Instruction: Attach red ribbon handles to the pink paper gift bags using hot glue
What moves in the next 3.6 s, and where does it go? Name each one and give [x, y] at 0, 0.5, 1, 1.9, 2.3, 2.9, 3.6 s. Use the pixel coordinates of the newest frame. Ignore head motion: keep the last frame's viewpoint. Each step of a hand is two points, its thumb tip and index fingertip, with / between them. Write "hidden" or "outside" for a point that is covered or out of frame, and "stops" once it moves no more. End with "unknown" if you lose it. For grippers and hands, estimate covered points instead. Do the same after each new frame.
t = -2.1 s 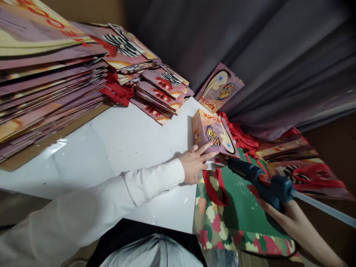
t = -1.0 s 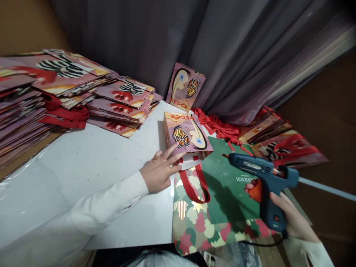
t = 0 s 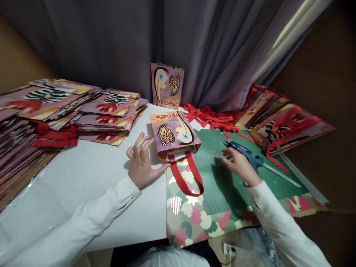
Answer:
red ribbon handle: [187, 177] [186, 176] [184, 178] [184, 177] [194, 171] [191, 181] [184, 177]
left hand: [169, 162]/[157, 141] [167, 156]/[158, 141] [172, 167]/[177, 156] [167, 170]/[174, 159] [165, 168]/[174, 159] [181, 163]/[180, 157] [166, 158]/[166, 160]
right hand: [221, 157]/[222, 153] [193, 149]/[196, 149] [190, 164]/[188, 160] [189, 165]/[186, 161] [177, 177]/[169, 168] [185, 159]/[179, 153] [191, 154]/[189, 154]

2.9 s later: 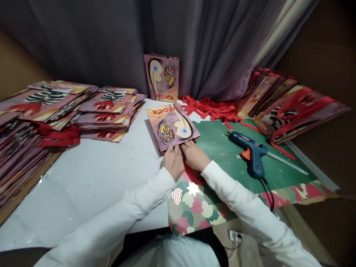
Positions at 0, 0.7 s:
red ribbon handle: [192, 173] [185, 169]
left hand: [181, 156]/[180, 150] [165, 151]/[166, 154]
right hand: [185, 152]/[179, 146] [191, 147]/[189, 147]

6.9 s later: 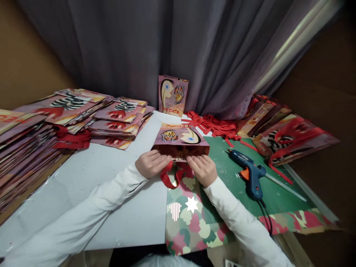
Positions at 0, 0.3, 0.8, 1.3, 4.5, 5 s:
red ribbon handle: [173, 176] [176, 179] [178, 176] [178, 185] hidden hidden
left hand: [167, 160]/[172, 159] [163, 161]/[172, 160] [164, 162]/[172, 162] [174, 164]/[176, 164] unknown
right hand: [191, 161]/[186, 158] [195, 163]/[189, 158] [199, 164]/[192, 162] [185, 167]/[183, 165] unknown

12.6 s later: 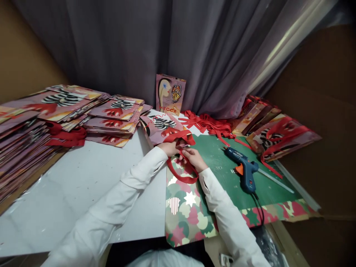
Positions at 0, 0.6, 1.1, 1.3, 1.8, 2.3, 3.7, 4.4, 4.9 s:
pink paper gift bag: [166, 128] [171, 129] [171, 130] [172, 130] [174, 132] [172, 135] [176, 139] stops
red ribbon handle: [179, 137] [181, 133] [181, 133] [182, 133] [184, 138] [178, 151] [182, 141] stops
red ribbon handle: [182, 170] [183, 171] [182, 171] [181, 173] [180, 173] [178, 175] [185, 181] [186, 178] [192, 172]
right hand: [180, 151]/[180, 154] [182, 150]/[184, 156] [183, 147]/[185, 152] [184, 147]/[184, 153] [185, 146]/[187, 149] [187, 151]/[191, 141] [194, 129]/[188, 123] [180, 199]/[174, 188] [173, 190]/[171, 175]

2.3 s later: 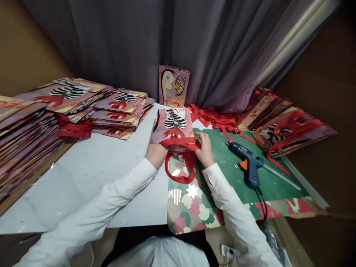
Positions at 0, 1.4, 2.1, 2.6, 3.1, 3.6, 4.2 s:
blue hot glue gun: [250, 161] [250, 161] [250, 161] [250, 161] [250, 161] [248, 157] [262, 167]
red ribbon handle: [180, 143] [184, 133] stops
red ribbon handle: [180, 168] [187, 173] [188, 170] [195, 165] [187, 174] [192, 172] [192, 172]
left hand: [167, 147]/[169, 144] [171, 167]/[179, 160] stops
right hand: [189, 144]/[194, 134] [197, 121]/[191, 116] [182, 190]/[176, 179] [175, 182]/[174, 167] [194, 175]/[191, 166] [243, 167]/[252, 173] [250, 185]/[254, 184]

